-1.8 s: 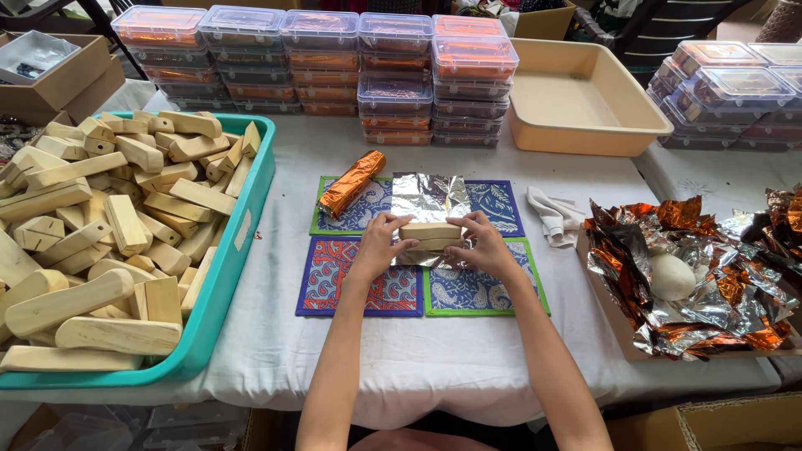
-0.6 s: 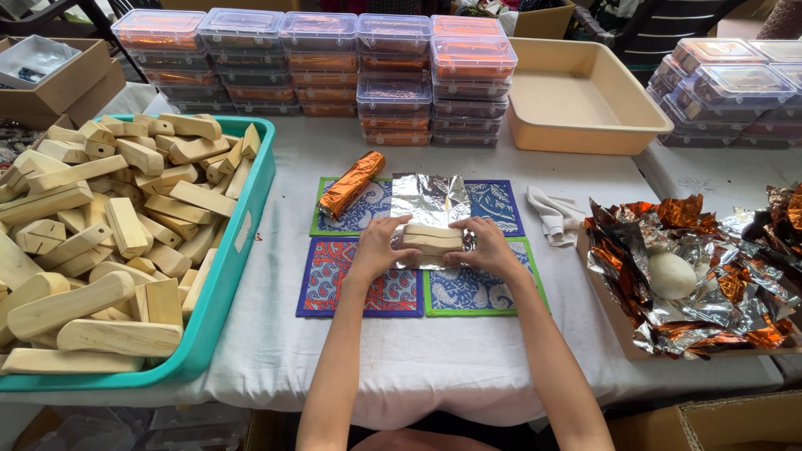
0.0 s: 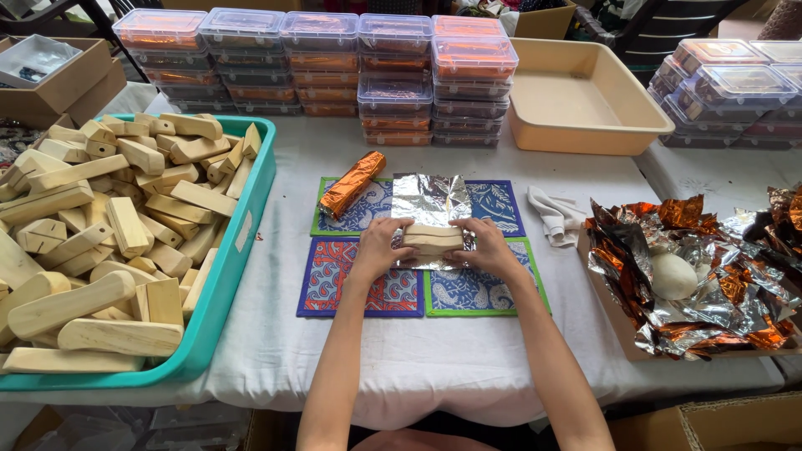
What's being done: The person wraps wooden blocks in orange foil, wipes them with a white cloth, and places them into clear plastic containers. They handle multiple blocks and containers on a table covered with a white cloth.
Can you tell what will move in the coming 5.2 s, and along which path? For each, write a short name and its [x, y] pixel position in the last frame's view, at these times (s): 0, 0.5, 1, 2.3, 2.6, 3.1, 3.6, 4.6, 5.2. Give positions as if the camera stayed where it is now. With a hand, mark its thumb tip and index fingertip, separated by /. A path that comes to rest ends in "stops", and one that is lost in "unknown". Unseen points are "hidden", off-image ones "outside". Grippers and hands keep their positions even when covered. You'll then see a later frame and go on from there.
orange foil wrapper: [431, 209] [431, 209] [431, 209] [430, 208] [431, 209] [430, 212] [429, 225] [432, 228] [436, 229]
left hand: [417, 256]/[412, 223] [416, 256]/[412, 222] [416, 255]/[411, 220] [434, 254]/[425, 250] [435, 251]/[428, 225] [418, 243]/[419, 226] [421, 239]/[410, 237] [435, 247]/[429, 236] [435, 246]/[428, 236]
right hand: [447, 260]/[449, 224] [447, 261]/[450, 225] [447, 260]/[451, 226] [442, 258]/[449, 217] [446, 258]/[445, 220] [450, 248]/[446, 226] [454, 239]/[458, 233] [458, 228]/[461, 234] [476, 260]/[472, 230]

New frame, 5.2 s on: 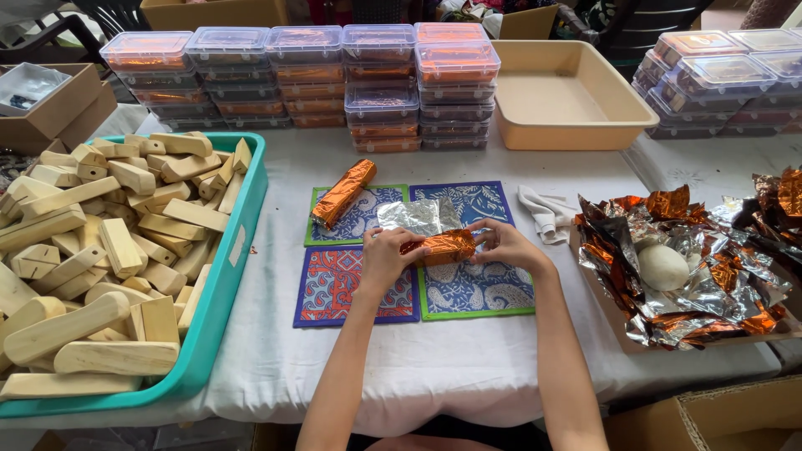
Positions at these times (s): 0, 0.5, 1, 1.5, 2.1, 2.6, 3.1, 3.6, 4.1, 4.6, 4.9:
left hand: [429, 251]/[421, 241] [429, 251]/[421, 241] [426, 250]/[419, 240] [428, 253]/[421, 241] [428, 260]/[421, 239] [418, 270]/[421, 238] [419, 263]/[415, 236] [416, 253]/[409, 225] [415, 270]/[398, 238] [405, 242]/[373, 214] [391, 223]/[373, 211]
right hand: [471, 262]/[466, 233] [477, 235]/[477, 223] [426, 241]/[437, 240] [439, 271]/[439, 238] [438, 273]/[437, 240] [440, 275]/[434, 235] [441, 266]/[436, 229] [437, 262]/[439, 223] [438, 263]/[444, 230] stops

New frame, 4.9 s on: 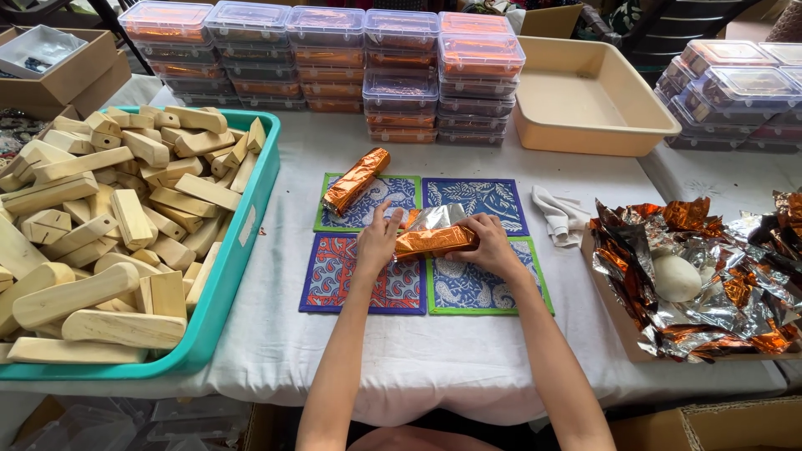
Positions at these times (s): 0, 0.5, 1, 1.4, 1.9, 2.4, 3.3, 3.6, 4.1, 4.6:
orange foil wrapper: [434, 236] [436, 235] [438, 239] [437, 241] [442, 240] [441, 237] [440, 241] [440, 242] [428, 237] [379, 196]
left hand: [403, 213]/[385, 200] [418, 228]/[410, 226] [421, 232]/[415, 226] [419, 232]/[419, 226] [440, 257]/[432, 229] [430, 241]/[427, 231] [424, 263]/[423, 234] [422, 261]/[422, 232] [417, 250]/[410, 227] [382, 209]/[363, 197]
right hand: [446, 262]/[455, 226] [446, 261]/[455, 225] [457, 234]/[471, 197] [457, 240]/[453, 229] [453, 245]/[452, 228] [452, 247]/[450, 228] [456, 253]/[455, 228] [472, 218]/[475, 201] [491, 208]/[498, 191] [478, 213]/[483, 197]

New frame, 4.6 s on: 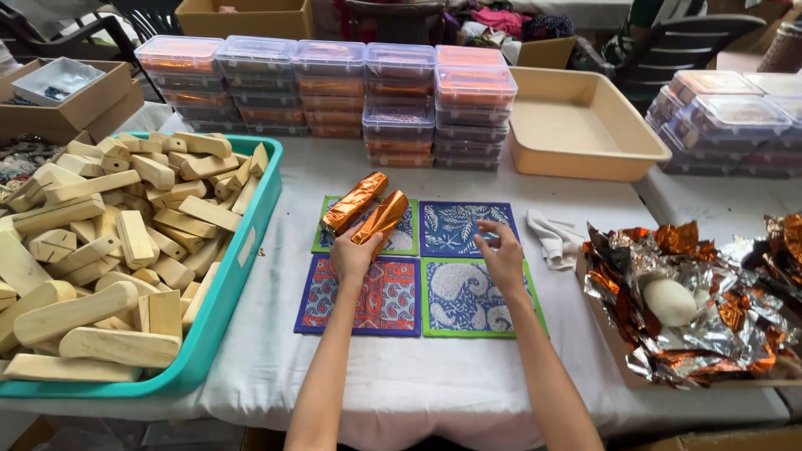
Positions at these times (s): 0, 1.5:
left hand: [381, 235]/[362, 223] [420, 245]/[383, 215]
right hand: [475, 238]/[479, 222] [464, 253]/[465, 233]

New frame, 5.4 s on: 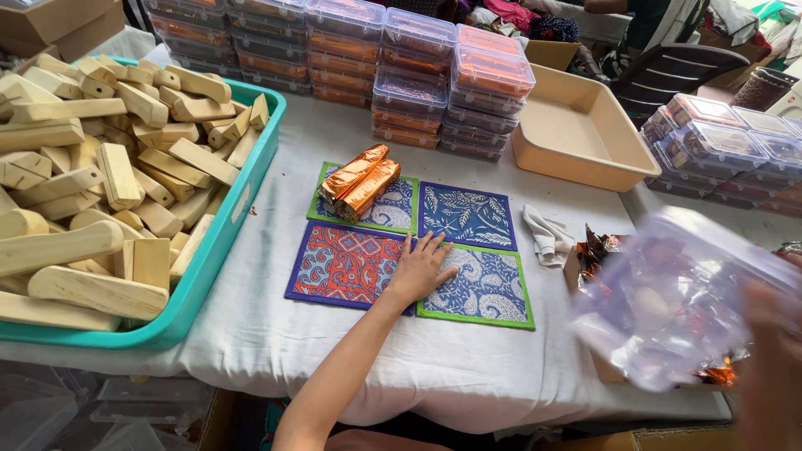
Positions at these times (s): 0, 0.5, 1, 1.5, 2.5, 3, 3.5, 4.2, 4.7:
clear plastic container: [677, 301] [458, 260] [474, 259] [479, 235] [479, 230] [484, 245] [485, 251] [471, 243] [473, 240]
left hand: [457, 272]/[451, 243] [411, 220]/[420, 215] [459, 260]/[452, 227] [441, 245]/[430, 220] [462, 256]/[459, 246] [450, 231]/[447, 225] [437, 223]/[433, 217] [427, 236]/[419, 214] [435, 240]/[421, 216]
right hand: [761, 307]/[771, 296] [491, 230]/[489, 228] [496, 232]/[501, 223] [500, 236]/[504, 220] [508, 227]/[501, 223] [494, 235]/[506, 225] [484, 242]/[486, 234] [487, 248]/[490, 217] [510, 238]/[532, 225]

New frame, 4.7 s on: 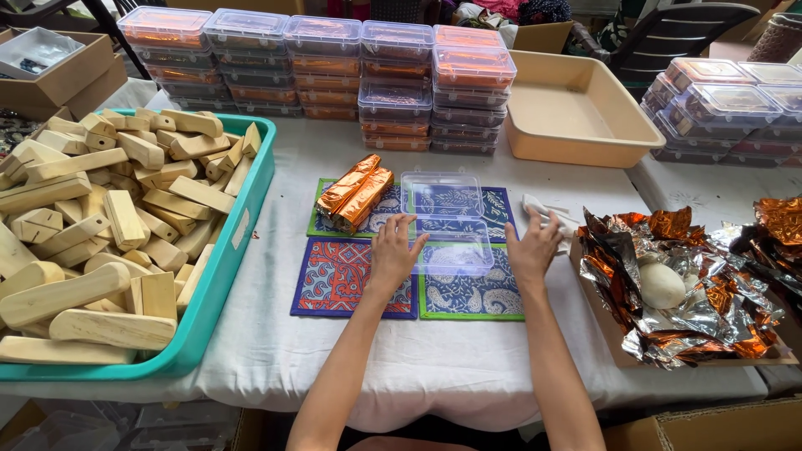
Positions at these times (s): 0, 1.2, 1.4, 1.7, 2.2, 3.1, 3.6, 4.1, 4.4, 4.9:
clear plastic container: [447, 236] [447, 231] [447, 231] [447, 231] [447, 231] [441, 224] [439, 221] [435, 224] [430, 216] [419, 197]
white cloth: [553, 218] [486, 239] [486, 250] [460, 238] [443, 240] [434, 239] [422, 241] [447, 244] stops
crinkled orange foil sheet: hidden hidden hidden hidden hidden [754, 159] [754, 159] [444, 177] [444, 158] [416, 155]
left hand: [427, 238]/[411, 216] [446, 238]/[430, 207] [452, 251]/[446, 232] [424, 221]/[426, 226] [422, 239]/[413, 220] [420, 248]/[389, 212] [403, 227]/[393, 215] stops
right hand: [504, 226]/[524, 211] [503, 225]/[502, 213] [508, 229]/[509, 217] [505, 223]/[507, 209] [489, 227]/[484, 216] [428, 254]/[421, 243] [434, 252]/[429, 242] [451, 203]/[453, 203] [444, 199]/[451, 186] [448, 158]/[448, 154]

